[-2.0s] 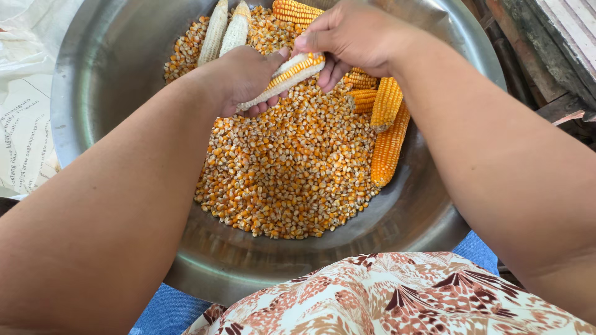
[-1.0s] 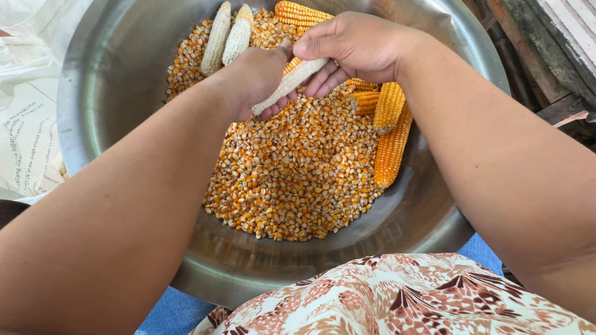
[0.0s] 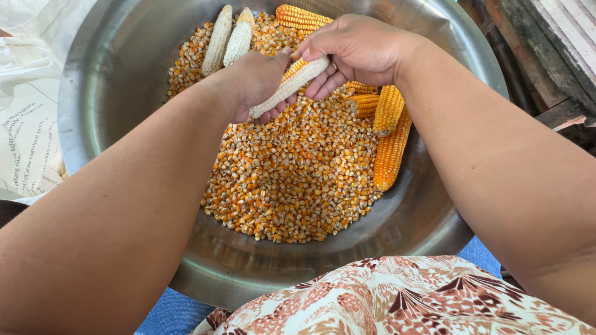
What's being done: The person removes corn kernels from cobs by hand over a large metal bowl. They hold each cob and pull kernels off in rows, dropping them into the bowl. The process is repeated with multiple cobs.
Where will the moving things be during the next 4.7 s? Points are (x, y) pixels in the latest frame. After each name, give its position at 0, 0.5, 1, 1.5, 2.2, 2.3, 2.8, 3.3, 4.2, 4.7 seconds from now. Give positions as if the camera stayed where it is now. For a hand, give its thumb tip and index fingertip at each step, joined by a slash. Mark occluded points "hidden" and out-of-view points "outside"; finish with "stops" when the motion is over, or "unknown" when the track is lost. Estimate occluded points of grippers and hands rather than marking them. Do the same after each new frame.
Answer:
left hand: (289, 49)/(290, 96) (289, 52)/(291, 98) (289, 54)/(291, 96) (290, 56)/(292, 98) (290, 65)/(294, 98) (290, 68)/(293, 98) (288, 72)/(293, 98) (291, 71)/(294, 98) (308, 63)/(302, 93) (309, 64)/(302, 92)
right hand: (309, 49)/(294, 60) (304, 48)/(300, 66) (307, 53)/(298, 65) (307, 57)/(298, 68) (304, 67)/(299, 79) (301, 74)/(299, 83) (295, 73)/(298, 84) (300, 77)/(302, 86) (305, 67)/(302, 78) (312, 75)/(303, 77)

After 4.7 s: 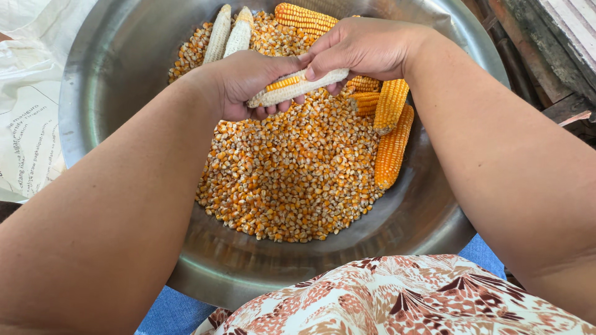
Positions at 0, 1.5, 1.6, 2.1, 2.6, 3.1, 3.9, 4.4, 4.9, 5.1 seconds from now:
nearly stripped white corn cob: (299, 87) (295, 96) (294, 95) (294, 95) (293, 97) (293, 98) (302, 31) (231, 20) hidden hidden
left hand: (308, 63)/(301, 91) (304, 68)/(301, 99) (303, 67)/(302, 94) (305, 70)/(300, 101) (305, 73)/(301, 103) (303, 75)/(303, 102) (292, 28)/(279, 26) (225, 7)/(208, 11) (246, 13)/(224, 9) (255, 5)/(243, 15)
right hand: (311, 73)/(302, 76) (294, 86)/(305, 92) (293, 85)/(303, 92) (290, 88)/(303, 93) (288, 93)/(305, 95) (286, 95)/(309, 96) unknown

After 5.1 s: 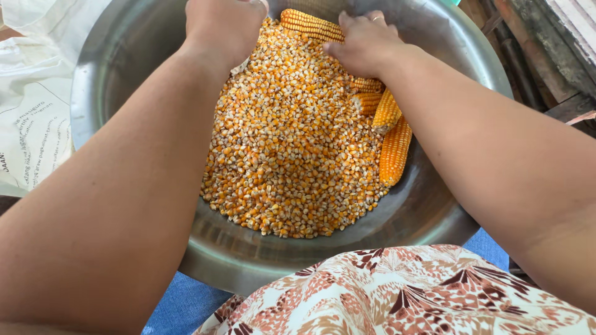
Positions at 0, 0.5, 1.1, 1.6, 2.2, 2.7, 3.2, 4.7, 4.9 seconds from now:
full orange corn cob: (315, 27) (304, 24) (276, 18) (301, 51) (304, 68) (304, 75) (302, 82) (299, 90) (298, 94)
left hand: (261, 5)/(249, 15) (281, 21)/(268, 25) (278, 13)/(276, 27) (328, 72)/(308, 60) (333, 86)/(315, 69) (331, 92)/(313, 73) (331, 95)/(314, 73) (330, 103)/(313, 80) (330, 105)/(312, 83)
right hand: (326, 46)/(345, 16) (322, 44)/(345, 44) (298, 47)/(308, 67) (310, 30)/(292, 38) (305, 36)/(293, 45) (306, 44)/(288, 52) (296, 49)/(284, 58) (303, 58)/(287, 67) (306, 67)/(286, 70)

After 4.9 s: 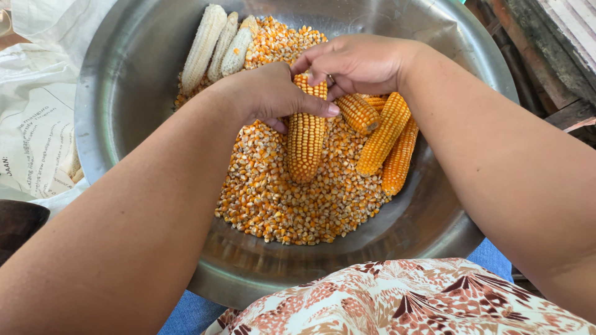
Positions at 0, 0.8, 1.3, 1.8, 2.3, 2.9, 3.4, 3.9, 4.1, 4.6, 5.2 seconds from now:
left hand: (335, 114)/(317, 90) (332, 113)/(315, 96) (334, 112)/(310, 97) (333, 114)/(312, 96) (333, 115)/(316, 100) (333, 115)/(317, 104) (334, 115)/(319, 103) (333, 116)/(315, 104) (334, 117)/(317, 101) (303, 93)/(301, 101) (299, 88)/(301, 96)
right hand: (312, 76)/(291, 77) (302, 64)/(289, 75) (301, 75)/(290, 82) (309, 84)/(289, 80) (303, 71)/(298, 84) (304, 86)/(286, 87) (300, 85)/(286, 90) (304, 84)/(291, 88) (306, 79)/(296, 85) (311, 90)/(287, 87) (308, 90)/(288, 91)

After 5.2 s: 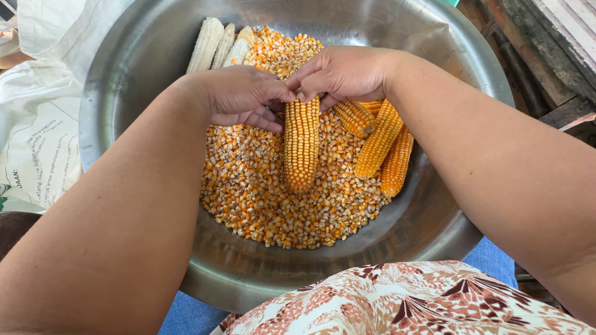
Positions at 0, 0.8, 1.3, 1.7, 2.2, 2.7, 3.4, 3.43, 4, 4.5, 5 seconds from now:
left hand: (293, 94)/(296, 102) (295, 100)/(297, 107) (298, 103)/(294, 108) (295, 104)/(293, 109) (299, 106)/(292, 110) (297, 113)/(297, 110) (300, 104)/(295, 111) (299, 104)/(295, 111) (297, 107)/(294, 110) (295, 108)/(294, 113) (298, 116)/(295, 114)
right hand: (302, 97)/(283, 98) (301, 100)/(281, 98) (302, 100)/(282, 97) (301, 104)/(282, 101) (304, 115)/(280, 107) (302, 110)/(279, 103) (304, 109)/(283, 106) (303, 108)/(282, 105) (303, 113)/(279, 107) stops

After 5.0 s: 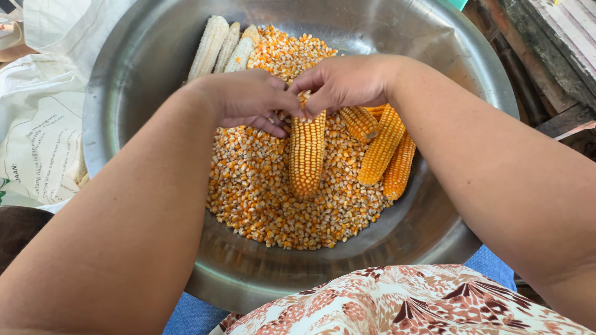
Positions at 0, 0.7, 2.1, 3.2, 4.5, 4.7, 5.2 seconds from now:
full orange corn cob: (307, 144) (309, 146) (310, 121) (311, 146) (307, 121) stops
left hand: (304, 116)/(301, 115) (304, 121)/(301, 114) (314, 63)/(308, 80) (328, 112)/(310, 113) (314, 71)/(312, 78) (312, 69)/(311, 84) (303, 64)/(308, 79)
right hand: (308, 117)/(287, 110) (311, 121)/(284, 108) (321, 82)/(306, 68) (309, 87)/(317, 97) (307, 60)/(299, 70) (305, 89)/(295, 77) (302, 90)/(296, 74)

